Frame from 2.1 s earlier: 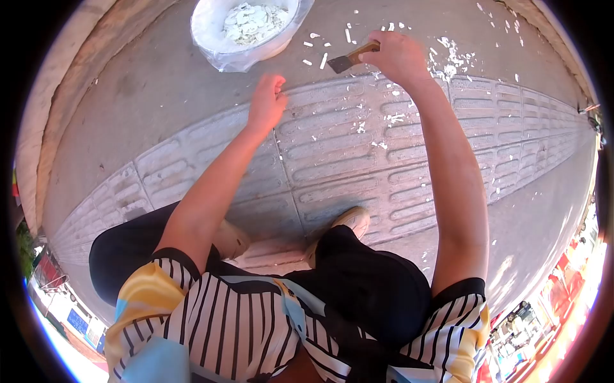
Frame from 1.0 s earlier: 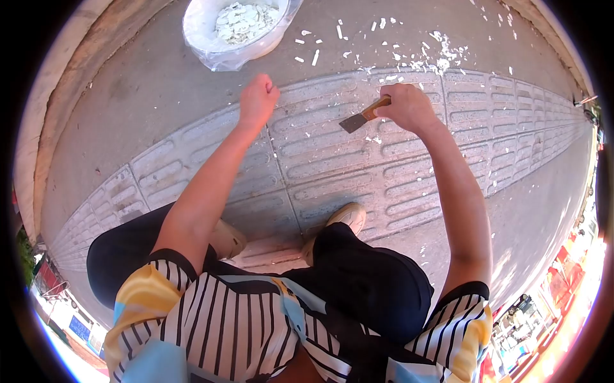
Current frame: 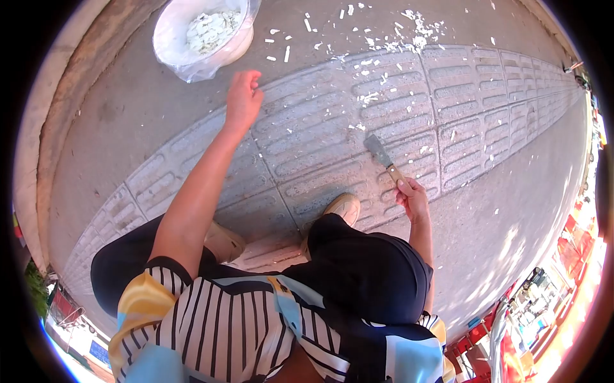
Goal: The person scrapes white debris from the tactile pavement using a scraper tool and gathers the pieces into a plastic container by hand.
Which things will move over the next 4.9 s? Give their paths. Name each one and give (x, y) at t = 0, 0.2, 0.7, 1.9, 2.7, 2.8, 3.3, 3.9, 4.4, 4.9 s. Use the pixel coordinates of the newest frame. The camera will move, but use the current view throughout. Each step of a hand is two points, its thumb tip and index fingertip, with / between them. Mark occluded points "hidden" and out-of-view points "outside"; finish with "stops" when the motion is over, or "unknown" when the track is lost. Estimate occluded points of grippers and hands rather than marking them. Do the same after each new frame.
metal scraper with wooden handle: (390, 166) (372, 153) (387, 134) (370, 120) (382, 95) (383, 97) (385, 89) (358, 90) (351, 56) (290, 42)
left hand: (256, 91)/(258, 75) (263, 91)/(265, 75) (256, 93)/(258, 77) (269, 87)/(258, 89) (273, 90)/(267, 87) (272, 88)/(265, 86) (273, 90)/(264, 88) (271, 89)/(263, 87) (261, 89)/(255, 86) (264, 91)/(256, 90)
right hand: (399, 181)/(396, 180) (382, 170)/(378, 170) (394, 151)/(391, 154) (377, 136)/(375, 140) (390, 114)/(386, 117) (391, 113)/(388, 116) (383, 105)/(381, 109) (373, 104)/(373, 105) (367, 67)/(371, 61) (303, 34)/(306, 26)

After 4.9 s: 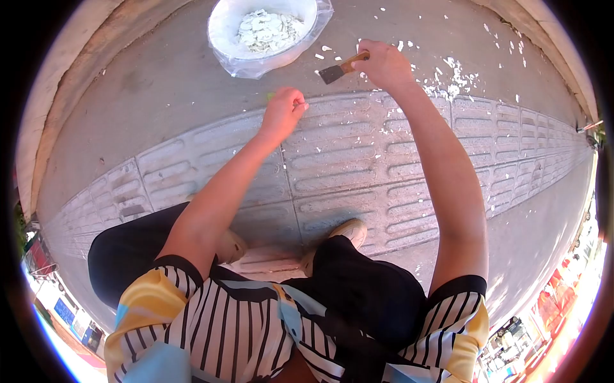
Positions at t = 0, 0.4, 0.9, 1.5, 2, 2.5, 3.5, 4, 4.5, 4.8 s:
metal scraper with wooden handle: (344, 67) (333, 45) (385, 63) (413, 64) (443, 113) (454, 258) (433, 283) (447, 224) (429, 219) (433, 234)
left hand: (306, 107)/(298, 104) (296, 108)/(291, 103) (299, 107)/(293, 104) (299, 109)/(294, 104) (299, 106)/(295, 102) (314, 103)/(312, 99) (339, 112)/(337, 108) (343, 115)/(337, 113) (341, 117)/(336, 114) (351, 125)/(350, 120)
right hand: (360, 63)/(363, 55) (344, 42)/(350, 36) (400, 60)/(406, 57) (425, 64)/(430, 57) (447, 117)/(451, 112) (457, 263)/(457, 262) (434, 285)/(435, 286) (453, 232)/(454, 228) (425, 225)/(432, 218) (429, 238)/(436, 233)

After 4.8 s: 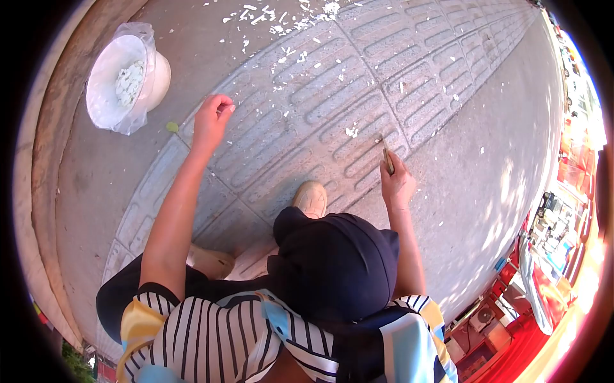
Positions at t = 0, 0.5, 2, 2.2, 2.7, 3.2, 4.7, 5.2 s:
metal scraper with wooden handle: (387, 156) (382, 166) (260, 49) (176, 43) (380, 145) (378, 146) (370, 137) (369, 135)
left hand: (232, 107)/(229, 102) (318, 150)/(327, 131) (280, 146)/(282, 125) (267, 145)/(268, 125) (281, 137)/(287, 115) (328, 138)/(339, 122) (329, 136)/(338, 112) (334, 137)/(343, 114)
right hand: (384, 162)/(390, 153) (398, 178)/(394, 177) (303, 48)/(293, 57) (201, 33)/(202, 39) (391, 161)/(387, 158) (389, 158)/(385, 156) (386, 145)/(382, 147) (385, 144)/(381, 146)

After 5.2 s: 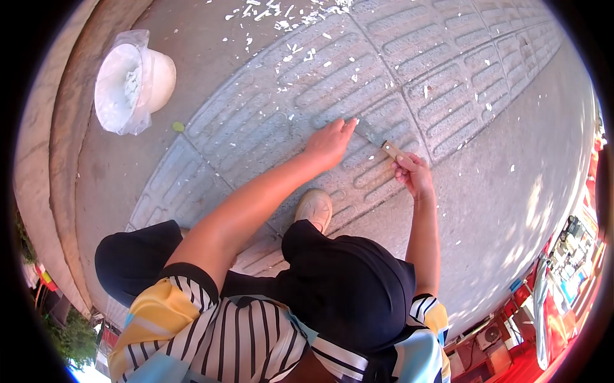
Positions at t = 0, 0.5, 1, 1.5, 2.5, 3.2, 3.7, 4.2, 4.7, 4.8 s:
metal scraper with wooden handle: (383, 145) (227, 61) (142, 73) (274, 50) (284, 33) (416, 66) (405, 51) (387, 69) (352, 39) (357, 39)
left hand: (341, 145)/(354, 119) (258, 125)/(252, 126) (120, 161)/(119, 145) (129, 116)/(142, 99) (255, 119)/(257, 118) (240, 114)/(235, 114) (247, 113)/(243, 113) (252, 108)/(248, 105) (260, 94)/(255, 96) (257, 97)/(252, 97)
right hand: (400, 157)/(396, 157) (261, 63)/(259, 64) (171, 72)/(172, 77) (293, 52)/(294, 46) (281, 36)/(290, 30) (419, 64)/(421, 70) (398, 49)/(402, 47) (389, 69)/(391, 67) (355, 39)/(358, 38) (356, 37)/(360, 34)

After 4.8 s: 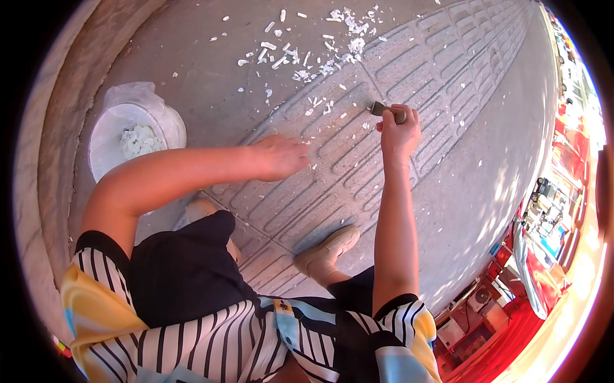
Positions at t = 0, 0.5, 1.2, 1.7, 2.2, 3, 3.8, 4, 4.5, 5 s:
metal scraper with wooden handle: (388, 112) (385, 132) (361, 113) (342, 106) (329, 110) (360, 68) (354, 95) (350, 91) (363, 118) (346, 118)
left hand: (303, 165)/(291, 161) (294, 172)/(288, 168) (282, 176)/(281, 174) (278, 168)/(276, 163) (279, 166)/(279, 160) (287, 141)/(290, 134) (300, 148)/(308, 137) (300, 147)/(310, 135) (292, 157)/(302, 146) (299, 138)/(306, 127)
right hand: (388, 111)/(389, 106) (389, 134)/(390, 130) (366, 116)/(366, 111) (348, 109)/(349, 104) (341, 114)/(329, 103) (364, 64)/(363, 63) (358, 91)/(359, 91) (362, 92)/(363, 89) (366, 119)/(368, 114) (348, 117)/(350, 114)

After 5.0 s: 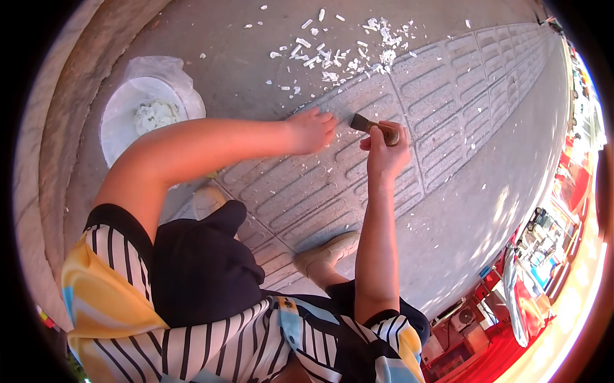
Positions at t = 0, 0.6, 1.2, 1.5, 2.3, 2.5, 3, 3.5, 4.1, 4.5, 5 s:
metal scraper with wooden handle: (373, 128) (297, 86) (340, 71) (349, 64) (394, 53) (387, 61) (414, 36) (417, 58) (391, 57) (364, 64) (363, 82)
pile of white debris chips: (350, 58) (350, 58) (326, 51) (328, 53) (344, 53) (343, 51) (348, 52) (348, 52) (345, 55) (333, 57) (328, 59)
left hand: (321, 140)/(328, 130) (280, 196)/(282, 191) (284, 191)/(282, 188) (283, 191)/(281, 187) (280, 185)/(279, 181) (280, 183)/(280, 179) (285, 173)/(283, 169) (294, 172)/(287, 169) (289, 174)/(285, 170) (290, 172)/(286, 168) (286, 166)/(283, 164)
right hand: (376, 127)/(377, 125) (303, 85)/(302, 77) (348, 69)/(347, 62) (355, 63)/(352, 57) (394, 50)/(396, 49) (391, 58)/(394, 56) (409, 36)/(416, 32) (415, 61)/(420, 56) (396, 60)/(402, 54) (364, 67)/(370, 59) (362, 86)/(367, 77)

